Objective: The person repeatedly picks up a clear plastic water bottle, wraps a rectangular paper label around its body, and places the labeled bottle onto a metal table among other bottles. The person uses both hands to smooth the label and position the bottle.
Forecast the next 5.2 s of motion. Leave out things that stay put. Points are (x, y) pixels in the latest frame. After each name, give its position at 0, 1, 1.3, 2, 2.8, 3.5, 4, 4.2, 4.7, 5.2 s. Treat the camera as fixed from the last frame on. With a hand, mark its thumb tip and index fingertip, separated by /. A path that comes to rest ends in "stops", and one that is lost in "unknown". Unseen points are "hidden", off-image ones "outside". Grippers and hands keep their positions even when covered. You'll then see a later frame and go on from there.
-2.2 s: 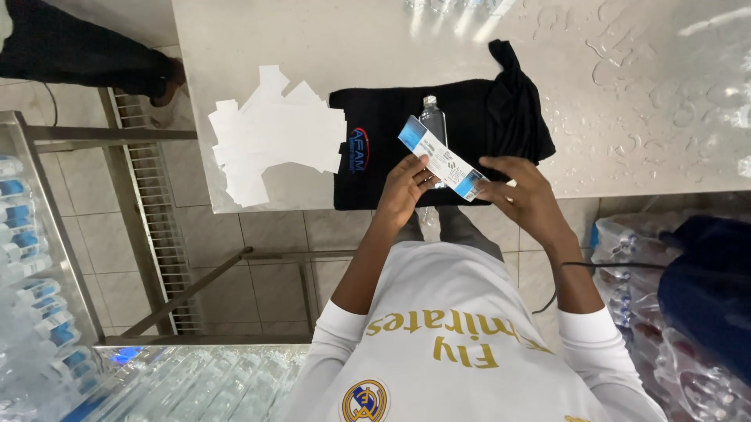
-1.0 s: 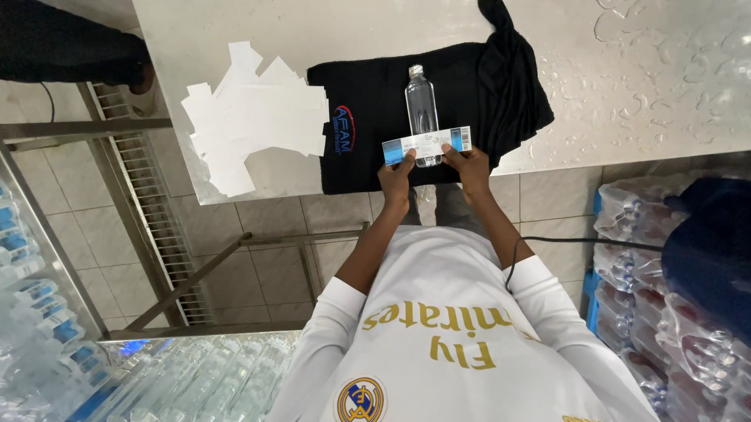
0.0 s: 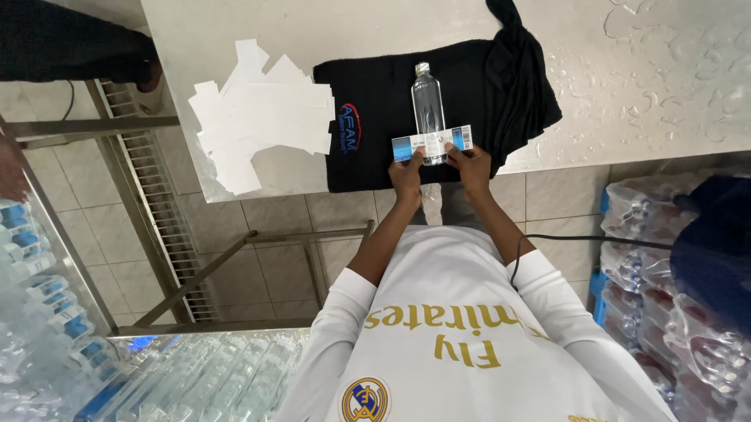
clear plastic water bottle: (429, 114) (420, 104) (428, 111) (459, 110) (581, 90) (438, 74) outside outside outside outside
blue and white bottle label: (432, 143) (460, 140) (473, 129) (508, 132) (537, 91) (410, 2) outside outside outside outside
left hand: (424, 148)/(415, 147) (419, 109)/(382, 61) (428, 84)/(398, 80) (478, 80)/(440, 64) (526, 105)/(524, 65) (456, 95)/(430, 63) outside outside (375, 27)/(326, 23) (448, 56)/(418, 36)
right hand: (445, 143)/(450, 141) (461, 163)/(494, 96) (474, 151)/(485, 119) (502, 123)/(496, 104) (542, 100)/(582, 73) (512, 115)/(529, 65) outside outside outside outside

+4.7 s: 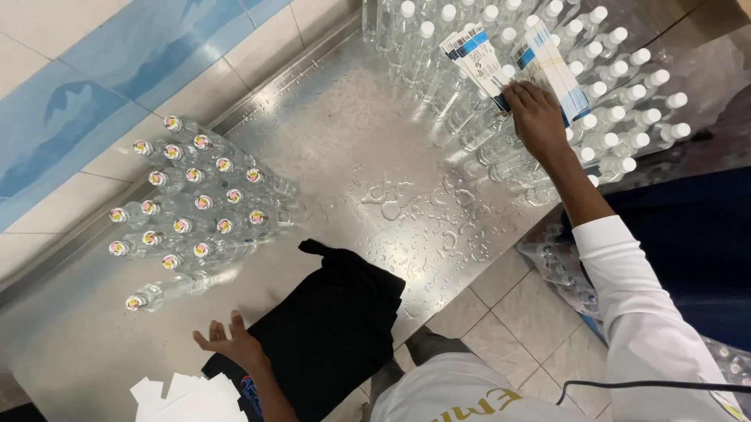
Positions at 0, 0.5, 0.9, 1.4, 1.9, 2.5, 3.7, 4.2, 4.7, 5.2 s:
clear plastic water bottle: (514, 167) (514, 167) (514, 167) (514, 167) (514, 167) (514, 167) (514, 167) (286, 346) (303, 343) (303, 343)
blue and white bottle label: hidden hidden hidden hidden hidden (363, 275) (280, 420) outside (272, 393) (292, 399)
loose bunch of blue and white labels: (479, 64) (486, 48) (502, 18) (483, 37) (482, 56) (482, 56) hidden hidden hidden hidden
left hand: (232, 314)/(193, 334) (286, 314)/(260, 310) (333, 299)/(314, 287) (322, 310)/(310, 299) (355, 283)/(353, 270) (356, 273)/(350, 263) outside/(267, 421) outside (275, 403)/(281, 394) (273, 411)/(273, 399)
right hand: (513, 104)/(504, 86) (518, 82)/(516, 63) (514, 61)/(510, 41) (487, 91)/(478, 75) (506, 82)/(501, 77) (527, 166)/(553, 146) (285, 303)/(302, 284) (275, 345)/(275, 304) (274, 398)/(263, 372) (286, 406)/(275, 385)

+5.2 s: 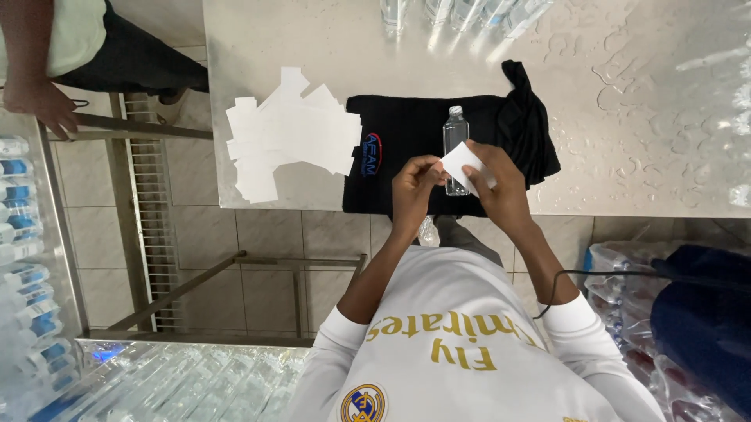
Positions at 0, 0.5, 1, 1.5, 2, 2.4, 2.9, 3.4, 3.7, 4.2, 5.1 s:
blue and white bottle label: (467, 168) (475, 175) (517, 164) (475, 171) (472, 169) (443, 185) (495, 137) (450, 164) (461, 168) (461, 182) (455, 183)
white label backing strip: hidden hidden (474, 154) (468, 173) (457, 162) (440, 189) (296, 140) (300, 126) stops
left hand: (439, 166)/(440, 159) (466, 172)/(468, 165) (449, 163)/(448, 157) (466, 158)/(467, 150) (470, 201)/(449, 164) (439, 173)/(452, 165) (284, 139)/(288, 129) (449, 162)/(447, 157) (455, 167)/(452, 168) (450, 187)/(444, 192) (442, 188)/(436, 197)
right hand: (465, 167)/(469, 143) (468, 179)/(464, 162) (531, 173)/(526, 177) (525, 156)/(526, 148) (485, 166)/(485, 165) (448, 184)/(444, 180) (541, 145)/(539, 145) (489, 195)/(476, 192) (518, 193)/(502, 179) (470, 181)/(474, 186) (467, 184)/(470, 194)

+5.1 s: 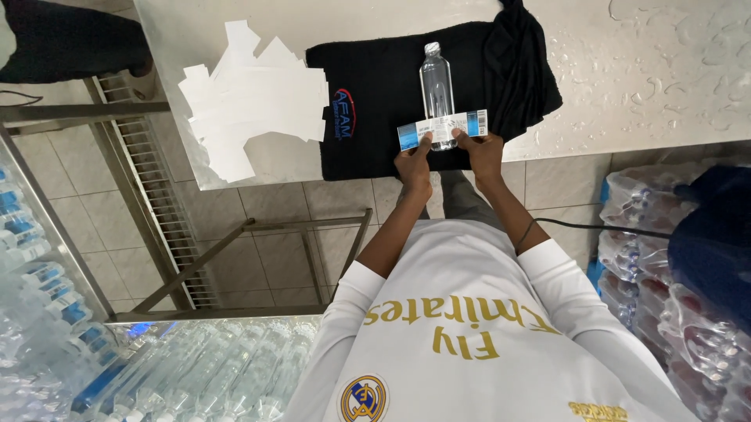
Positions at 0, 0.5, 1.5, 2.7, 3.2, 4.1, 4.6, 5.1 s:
clear plastic water bottle: (438, 96) (438, 96) (390, 71) (576, 75) (478, 103) outside outside outside
blue and white bottle label: (442, 130) (440, 125) (430, 89) (490, 91) (451, 114) outside outside outside
left hand: (430, 138)/(425, 147) (434, 129)/(428, 140) (371, 36)/(355, 37) (500, 132)/(483, 101) (475, 125)/(454, 82) outside outside (556, 103)/(553, 68)
right hand: (455, 131)/(460, 141) (432, 135)/(461, 118) (445, 129)/(452, 98) (521, 74)/(575, 47) (442, 142)/(469, 77) outside outside outside

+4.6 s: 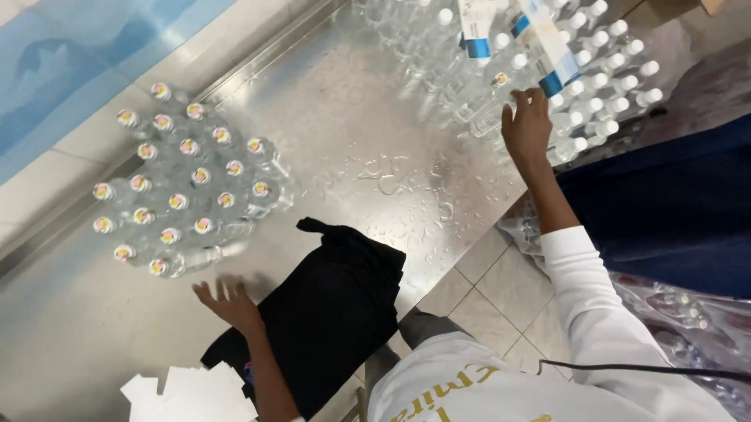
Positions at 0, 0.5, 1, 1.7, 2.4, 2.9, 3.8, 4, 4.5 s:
clear plastic water bottle: hidden (476, 148) (350, 294) (288, 328) (302, 321) (325, 308) stops
blue and white bottle label: hidden hidden hidden hidden hidden hidden (306, 370) (319, 381) (326, 344)
left hand: (236, 282)/(197, 285) (399, 275)/(380, 257) (345, 322)/(319, 325) (308, 327)/(265, 341) (312, 317)/(284, 328) (328, 317)/(306, 318) (302, 383)/(291, 371) (301, 388)/(296, 377) (291, 386)/(289, 378)
right hand: (503, 108)/(508, 96) (475, 146)/(482, 140) (325, 264)/(340, 263) (476, 75)/(475, 41) unknown

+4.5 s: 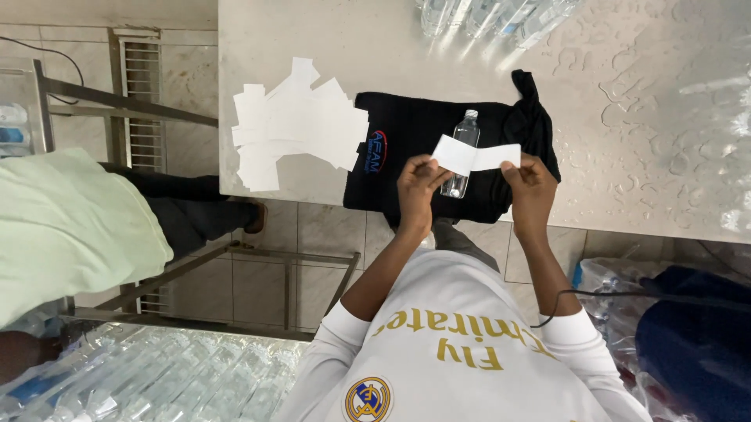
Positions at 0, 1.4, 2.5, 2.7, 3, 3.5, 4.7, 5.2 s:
blue and white bottle label: (493, 157) (456, 181) (452, 168) (465, 178) (475, 184) (556, 195) outside outside
white label backing strip: (453, 155) (438, 170) hidden hidden hidden hidden hidden hidden
left hand: (435, 161)/(434, 157) (430, 153)/(445, 149) (444, 170)/(441, 170) (453, 179)/(450, 178) (461, 186)/(458, 181) (545, 207)/(538, 203) outside outside
right hand: (504, 159)/(507, 164) (455, 168)/(456, 161) (487, 213)/(493, 189) (479, 190)/(477, 207) (488, 195)/(486, 192) (576, 198)/(578, 194) outside outside

